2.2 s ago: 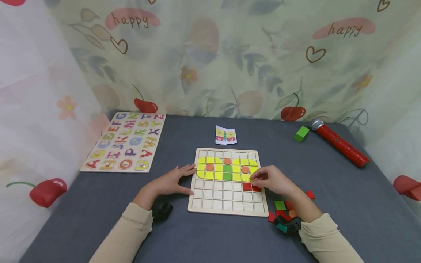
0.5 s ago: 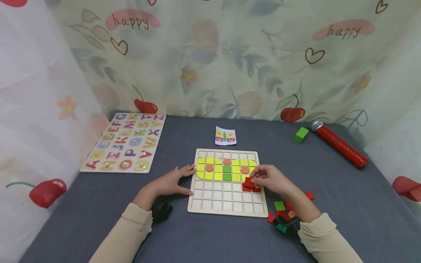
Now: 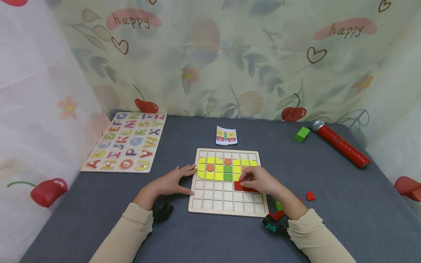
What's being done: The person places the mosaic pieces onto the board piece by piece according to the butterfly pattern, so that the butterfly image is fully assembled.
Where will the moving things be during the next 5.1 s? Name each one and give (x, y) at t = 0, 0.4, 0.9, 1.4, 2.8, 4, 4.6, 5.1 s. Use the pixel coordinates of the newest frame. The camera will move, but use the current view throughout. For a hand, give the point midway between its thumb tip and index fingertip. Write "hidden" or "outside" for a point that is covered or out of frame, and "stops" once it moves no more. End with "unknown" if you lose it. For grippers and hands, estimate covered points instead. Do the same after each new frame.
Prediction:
green square tile: (279, 206) (279, 206) (279, 206) (279, 206) (256, 187) (228, 185) stops
right hand: (239, 182) (240, 185) (246, 185) (276, 192) (254, 182) (229, 182) (258, 185) (277, 207)

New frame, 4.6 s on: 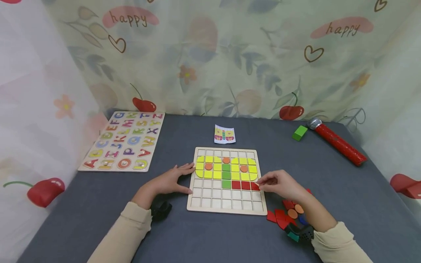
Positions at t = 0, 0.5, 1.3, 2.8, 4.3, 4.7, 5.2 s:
red square tile: (280, 214) (280, 214) (282, 214) (217, 183) stops
right hand: (256, 183) (275, 205) (279, 209) (217, 179) (270, 186) (283, 193) (286, 200)

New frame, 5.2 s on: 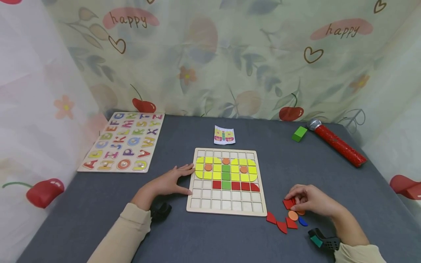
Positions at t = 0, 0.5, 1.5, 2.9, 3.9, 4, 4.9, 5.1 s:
red square tile: (289, 203) (285, 197) (230, 186) (208, 184) stops
red quarter-circle tile: (282, 227) (282, 227) (282, 227) (282, 227) (282, 227) (282, 227) (281, 224) (278, 214)
right hand: (285, 201) (281, 191) (228, 181) (212, 185) (263, 203) (266, 207) (278, 220) (271, 210)

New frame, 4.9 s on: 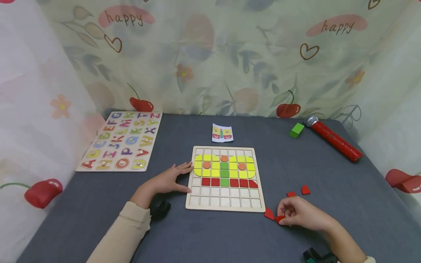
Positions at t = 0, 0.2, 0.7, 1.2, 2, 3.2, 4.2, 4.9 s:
red quarter-circle tile: (280, 219) (276, 209) (241, 190) (207, 181) (197, 183) stops
red quarter-circle tile: (269, 214) (269, 214) (269, 214) (269, 214) (269, 214) (269, 214) (271, 206) (229, 185)
right hand: (276, 215) (269, 205) (236, 188) (207, 178) (197, 179) (255, 198) (264, 203) (223, 185)

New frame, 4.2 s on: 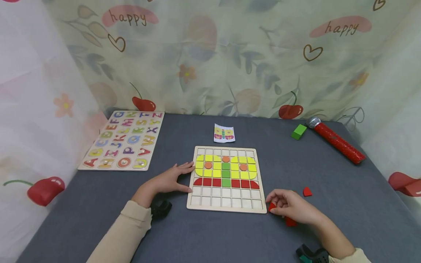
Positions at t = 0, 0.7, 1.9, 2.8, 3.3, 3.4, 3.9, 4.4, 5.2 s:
red quarter-circle tile: (272, 207) (231, 186) (197, 190) stops
orange round tile: (299, 207) (299, 207) (299, 207) (299, 207) (299, 207) (299, 207) (300, 207) (293, 202) (228, 187)
right hand: (266, 205) (225, 186) (199, 186) (255, 187) (290, 196) (295, 199) (298, 203) (289, 195) (226, 183)

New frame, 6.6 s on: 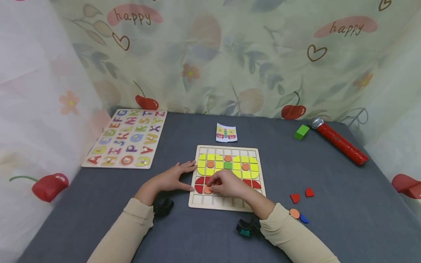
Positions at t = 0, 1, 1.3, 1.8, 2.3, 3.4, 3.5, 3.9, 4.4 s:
red quarter-circle tile: (295, 198) (295, 198) (295, 198) (294, 198) (294, 197) (278, 187) (272, 185) (242, 184) (220, 190)
right hand: (208, 186) (209, 188) (226, 187) (265, 187) (289, 192) (275, 186) (269, 184) (243, 182) (221, 186)

